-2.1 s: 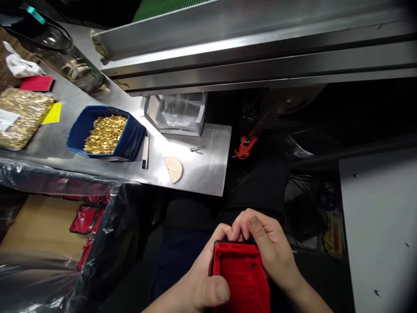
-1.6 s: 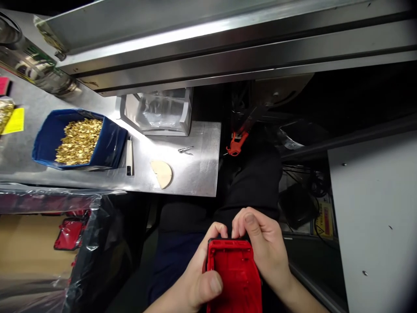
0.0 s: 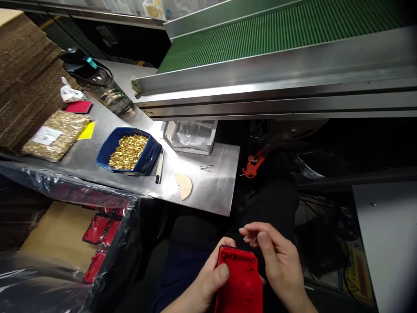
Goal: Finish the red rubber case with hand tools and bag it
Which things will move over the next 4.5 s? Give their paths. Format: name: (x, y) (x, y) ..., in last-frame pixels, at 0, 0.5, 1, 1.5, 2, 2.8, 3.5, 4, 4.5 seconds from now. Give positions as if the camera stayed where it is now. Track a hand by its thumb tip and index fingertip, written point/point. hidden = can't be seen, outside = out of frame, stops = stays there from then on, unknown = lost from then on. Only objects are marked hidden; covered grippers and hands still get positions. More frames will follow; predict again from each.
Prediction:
red case with black rubber trim: (238, 283) (221, 294) (220, 292) (224, 283) (224, 287) (223, 280) (221, 275) (224, 288) (223, 287)
metal nail clipper: (207, 167) (207, 169) (225, 189) (221, 258) (221, 260) (224, 255) (217, 262) (217, 257) (215, 258)
left hand: (223, 267)/(234, 256) (205, 284)/(226, 251) (210, 292)/(220, 247) (233, 288)/(237, 268) (237, 296)/(238, 273) (224, 285)/(234, 257) (228, 295)/(228, 248) (219, 287)/(235, 259) (218, 284)/(237, 263)
right hand: (259, 236)/(247, 236) (213, 176)/(211, 171) (224, 197)/(224, 197) (229, 269)/(221, 256) (230, 272)/(219, 259) (232, 261)/(225, 256) (225, 268)/(217, 262) (230, 270)/(220, 256) (229, 268)/(218, 255)

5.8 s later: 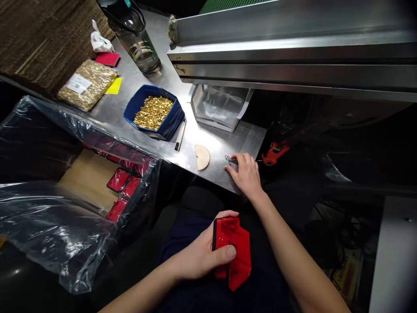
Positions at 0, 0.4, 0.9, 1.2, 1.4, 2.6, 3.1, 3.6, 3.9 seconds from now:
red case with black rubber trim: (232, 252) (229, 238) (241, 239) (240, 241) (239, 241) (235, 238) (234, 239) (233, 237) (232, 225)
left hand: (236, 252)/(238, 217) (237, 233)/(228, 209) (240, 235)/(237, 201) (239, 231)/(239, 203) (238, 231)/(236, 198) (238, 224)/(247, 226) (238, 230)/(246, 226) (230, 212)/(241, 221) (229, 210)/(235, 204)
right hand: (229, 166)/(233, 159) (235, 272)/(234, 260) (241, 268)/(240, 266) (241, 272)/(237, 268) (239, 270)/(236, 269) (234, 241)/(229, 245) (239, 235)/(241, 260) (232, 259)/(230, 252) (234, 240)/(235, 249)

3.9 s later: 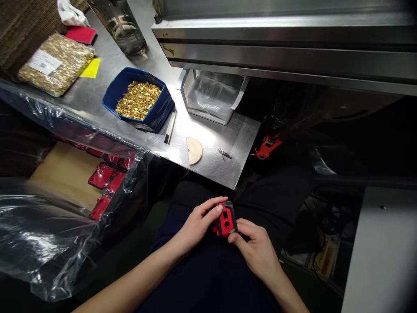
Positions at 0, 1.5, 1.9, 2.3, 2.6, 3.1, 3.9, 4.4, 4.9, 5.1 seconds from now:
red case with black rubber trim: (225, 220) (236, 213) (216, 231) (182, 230) (187, 233) (192, 229) stops
beige half-round pad: (194, 150) (194, 150) (194, 150) (194, 150) (192, 158) (198, 224) (200, 233) (202, 231) (205, 231) (197, 225)
left hand: (222, 205)/(228, 199) (232, 249)/(223, 182) (191, 197)/(214, 190) (161, 204)/(187, 197) (174, 204)/(196, 203) (188, 203)/(202, 205) stops

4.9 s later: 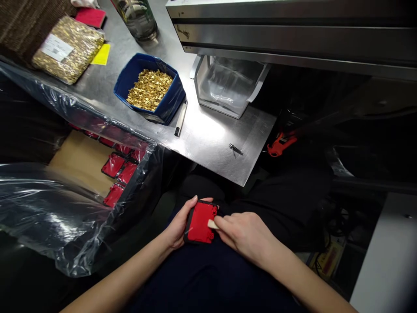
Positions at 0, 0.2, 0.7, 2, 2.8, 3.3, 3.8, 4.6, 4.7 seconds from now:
red case with black rubber trim: (201, 223) (199, 221) (201, 221) (200, 219) (193, 212) (201, 215) (196, 219) stops
beige half-round pad: (213, 224) (205, 218) (211, 227) (206, 225) (200, 143) stops
orange air blow gun: (281, 144) (281, 144) (281, 144) (281, 144) (281, 144) (276, 159) (243, 221) (227, 226) (226, 222)
left hand: (198, 196)/(211, 199) (198, 196)/(211, 199) (199, 195)/(212, 200) (199, 193)/(211, 199) (189, 191)/(204, 190) (194, 190)/(207, 188) (190, 199)/(202, 194) (189, 215)/(201, 195) (188, 215)/(201, 195)
right hand: (213, 228)/(218, 231) (211, 227)/(216, 227) (213, 227)/(218, 228) (209, 224)/(213, 225) (258, 136)/(255, 135) (284, 154)/(274, 148) (255, 226)/(257, 225) (235, 230)/(242, 228) (234, 231)/(242, 228)

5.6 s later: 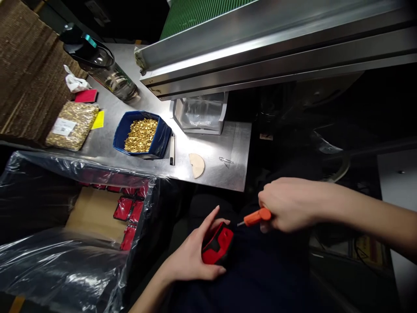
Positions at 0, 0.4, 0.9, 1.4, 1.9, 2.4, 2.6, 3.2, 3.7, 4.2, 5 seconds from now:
red case with black rubber trim: (217, 245) (226, 238) (210, 215) (221, 223) (217, 212) (228, 188) (228, 179) (225, 173) stops
metal nail clipper: (226, 161) (226, 161) (226, 161) (226, 161) (223, 154) stops
orange air blow gun: (259, 217) (253, 214) (269, 156) (259, 145) stops
small clear plastic bag: hidden hidden hidden hidden hidden hidden hidden hidden (213, 131) (251, 178) (271, 207)
left hand: (222, 272)/(217, 209) (221, 258)/(233, 207) (201, 209)/(211, 190) (208, 210)/(220, 197) (204, 196)/(218, 190) (216, 179)/(222, 176) (205, 174)/(203, 169) (207, 107)/(203, 108) (205, 130)/(208, 143) (247, 190)/(240, 165) (270, 211)/(253, 176)
right hand: (265, 231)/(280, 226) (262, 228)/(274, 218) (277, 150)/(264, 147) (267, 149)/(261, 138) (224, 154)/(224, 150) (235, 189)/(232, 191) (232, 181)/(238, 187) unknown

